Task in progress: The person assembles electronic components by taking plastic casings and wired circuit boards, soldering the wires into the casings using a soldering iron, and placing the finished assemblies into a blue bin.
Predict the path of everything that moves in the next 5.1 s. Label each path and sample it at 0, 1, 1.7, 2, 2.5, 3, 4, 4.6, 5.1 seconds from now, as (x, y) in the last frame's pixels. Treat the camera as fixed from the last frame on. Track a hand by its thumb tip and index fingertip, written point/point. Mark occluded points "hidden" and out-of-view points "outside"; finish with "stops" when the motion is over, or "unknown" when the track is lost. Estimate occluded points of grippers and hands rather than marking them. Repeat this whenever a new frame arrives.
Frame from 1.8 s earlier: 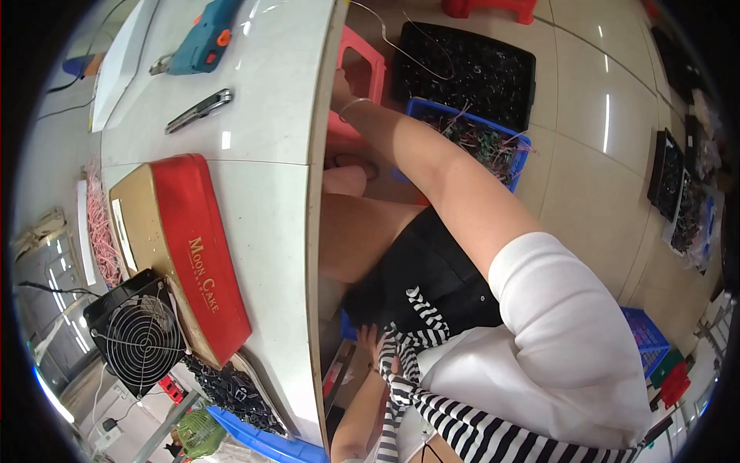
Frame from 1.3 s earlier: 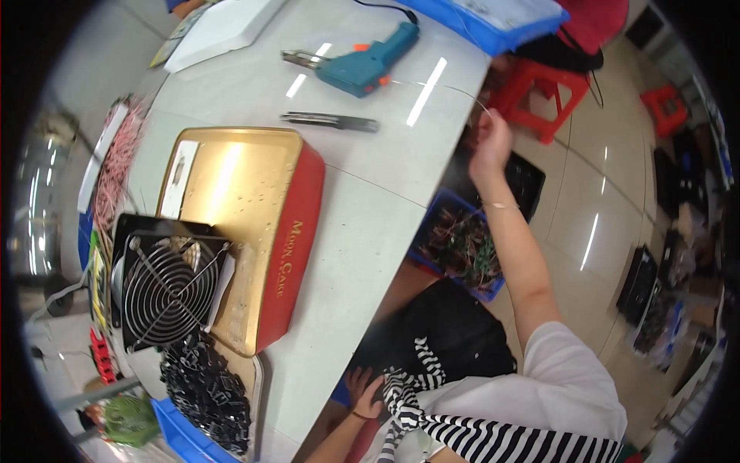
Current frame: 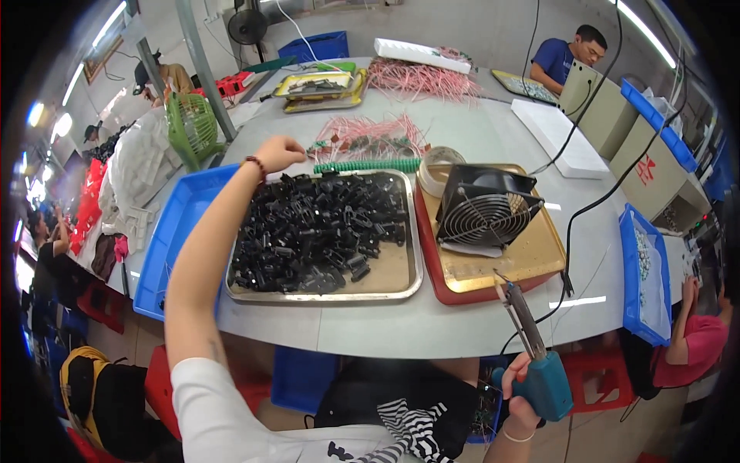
teal soldering gun: (543, 376) (558, 376) (558, 382) (563, 386) (563, 383) (568, 383) (579, 384) (574, 387) (572, 392)
green circuit board with wires and buzzer: (312, 152) (285, 98) (266, 91) (289, 82) (291, 111) (289, 127) (280, 95) (420, 309) (422, 307)
left hand: (308, 157)/(304, 154) (286, 101)/(280, 108) (264, 86)/(262, 91) (288, 86)/(282, 89) (286, 111)/(279, 115) (278, 125)/(270, 132) (247, 90)/(257, 96) (383, 340)/(369, 332) (409, 316)/(412, 298)
right hand: (516, 401)/(524, 364) (530, 386)/(540, 363) (529, 392)/(542, 368) (535, 396)/(547, 373) (536, 392)/(547, 368) unknown

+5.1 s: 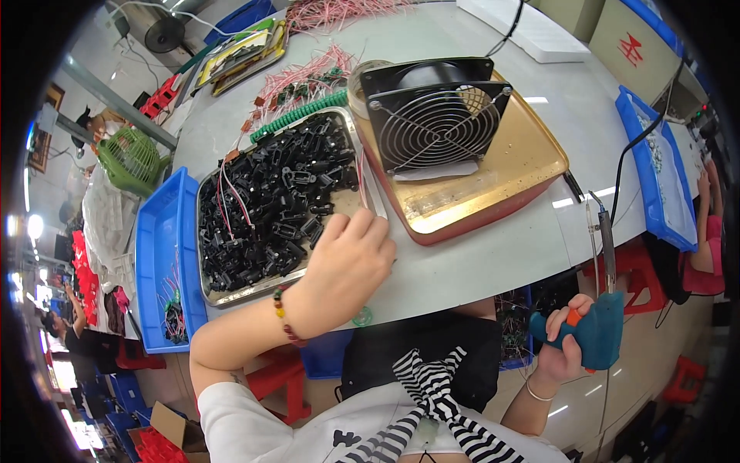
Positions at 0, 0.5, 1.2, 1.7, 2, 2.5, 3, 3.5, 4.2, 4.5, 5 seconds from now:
teal soldering gun: (600, 324) (600, 319) (592, 311) stops
green circuit board with wires and buzzer: (391, 262) (380, 225) (374, 282) stops
black plastic casing: hidden hidden hidden (317, 190) (387, 192) (438, 204) (444, 202) (431, 200) stops
black plastic casing: hidden hidden hidden hidden hidden hidden hidden hidden hidden (309, 220) (344, 191)
left hand: (381, 274)/(376, 254) (394, 238)/(396, 231) (330, 203)/(316, 191) (319, 201)/(310, 192) (376, 205)/(374, 186) (418, 212)/(431, 195) (424, 217)/(439, 202) (413, 213)/(416, 204) (308, 209)/(308, 204) (307, 223)/(310, 210) (349, 204)/(345, 180)

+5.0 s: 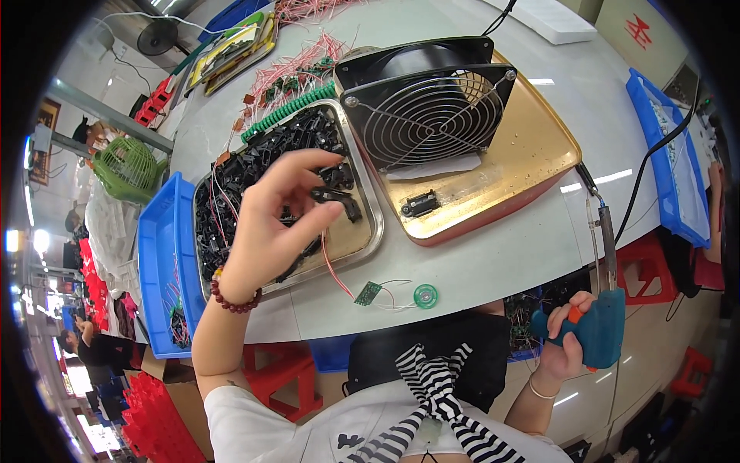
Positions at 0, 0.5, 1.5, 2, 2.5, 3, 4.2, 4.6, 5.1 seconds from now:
teal soldering gun: (601, 321) (600, 326) (595, 323) (592, 326) (596, 334) (547, 345) (535, 337) (534, 338) (543, 335)
green circuit board with wires and buzzer: (368, 293) (368, 293) (368, 293) (366, 290) (394, 226) (363, 204) stops
black plastic casing: (331, 196) (472, 188) (460, 185) (454, 185) stops
left hand: (337, 209)/(332, 184) (457, 207)/(461, 185) (443, 199)/(445, 189) (378, 300)/(367, 289) (414, 239)/(419, 231) (397, 199)/(387, 203) (394, 192)/(383, 196) stops
right hand: (569, 335)/(584, 302) (567, 339)/(582, 305) (565, 340)/(578, 304) (560, 341)/(574, 307) (560, 348)/(576, 313) (504, 347)/(520, 313) (486, 347)/(492, 337) (488, 348)/(494, 332) (499, 359)/(510, 309)

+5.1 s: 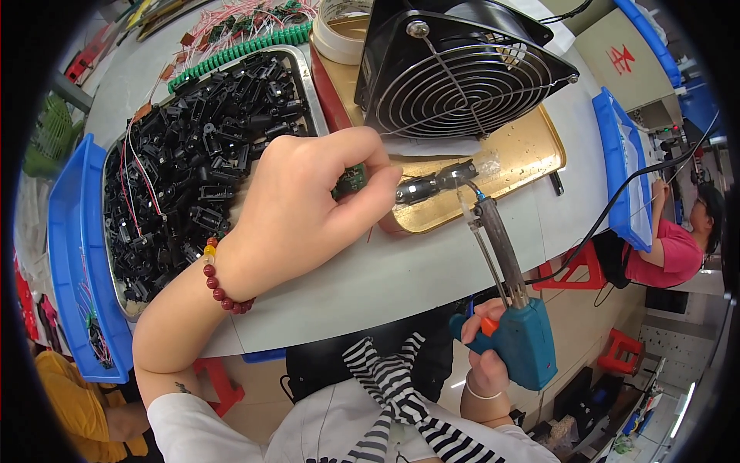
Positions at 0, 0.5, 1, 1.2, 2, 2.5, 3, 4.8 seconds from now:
teal soldering gun: (526, 333) (525, 332) (525, 336) (525, 335) (522, 338) (510, 340) (508, 338) (530, 331)
left hand: (380, 175)/(367, 176) (387, 176)/(368, 182) (378, 212)/(384, 199) (358, 200)/(372, 187) (359, 194)/(373, 179) (371, 180)/(376, 178) (377, 179)/(378, 178) (375, 185)/(380, 180)
right hand: (485, 360)/(486, 306) (485, 357)/(481, 309) (486, 360)/(487, 307) (487, 360)/(488, 307) (482, 360)/(482, 316) (464, 351)/(477, 321) (460, 348)/(473, 321) (489, 354)/(498, 301)

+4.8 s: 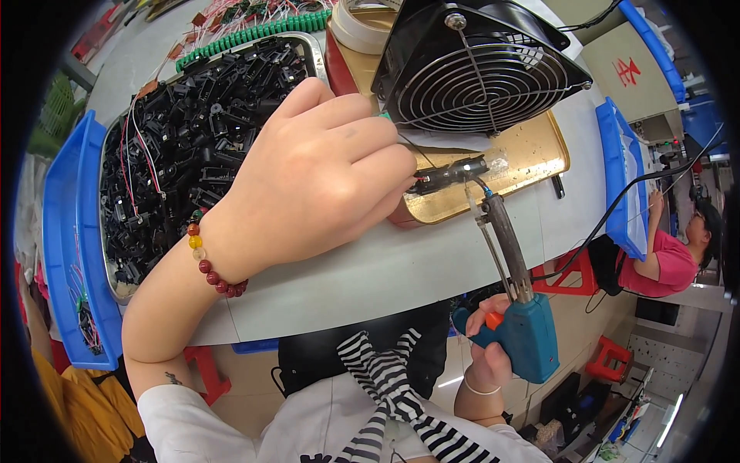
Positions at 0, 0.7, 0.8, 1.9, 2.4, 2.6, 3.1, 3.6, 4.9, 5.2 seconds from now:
teal soldering gun: (530, 329) (548, 322) (547, 320) (538, 331) (545, 317) (544, 317) (541, 319) stops
green circuit board with wires and buzzer: hidden (241, 88) (159, 115) hidden hidden hidden hidden hidden hidden hidden
green circuit board with wires and buzzer: (134, 101) hidden hidden hidden (164, 82) (162, 82) (89, 61) (391, 260) (383, 286) (391, 269)
black plastic casing: (431, 179) (294, 154) (280, 152) hidden hidden hidden hidden hidden hidden hidden
left hand: (389, 174)/(396, 169) (280, 133)/(278, 100) (189, 141)/(199, 111) (177, 126)/(174, 119) (178, 68)/(187, 61) (181, 61)/(185, 64) (125, 10)/(140, 10) (340, 244)/(358, 231) (390, 335)/(377, 320) (381, 327)/(377, 294)
right hand: (488, 350)/(499, 298) (517, 338)/(525, 289) (517, 336)/(524, 288) (508, 342)/(519, 298) (516, 331)/(526, 292) (517, 330)/(526, 290) (516, 333)/(521, 293) (510, 339)/(518, 299) stops

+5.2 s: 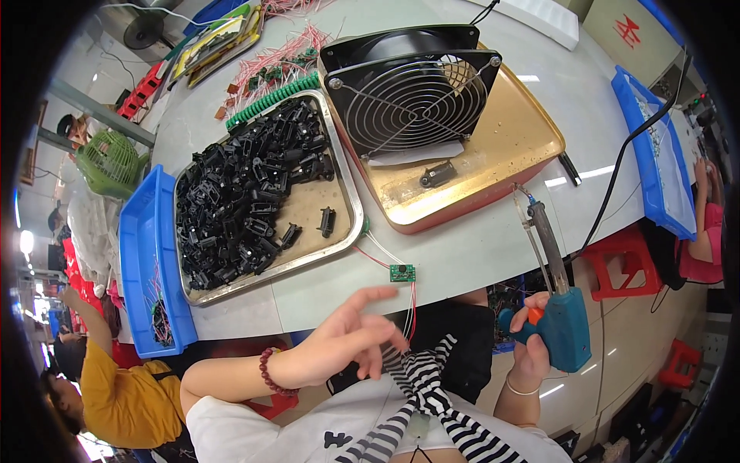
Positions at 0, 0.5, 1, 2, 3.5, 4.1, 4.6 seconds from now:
teal soldering gun: (565, 322) (571, 323) (567, 319) (568, 314) (541, 308) (542, 308) (549, 304)
green circuit board with wires and buzzer: (402, 273) (372, 285) (309, 255) (393, 193) hidden (395, 181) (398, 182)
left hand: (389, 321)/(396, 297) (358, 276)/(357, 288) (303, 241)/(312, 232) (415, 187)/(409, 183) unknown
right hand: (531, 338)/(539, 296) (539, 338)/(547, 298) (534, 336)/(541, 294) (532, 334)/(539, 290) (504, 314)/(505, 302) (506, 313)/(505, 305) (507, 324)/(518, 283)

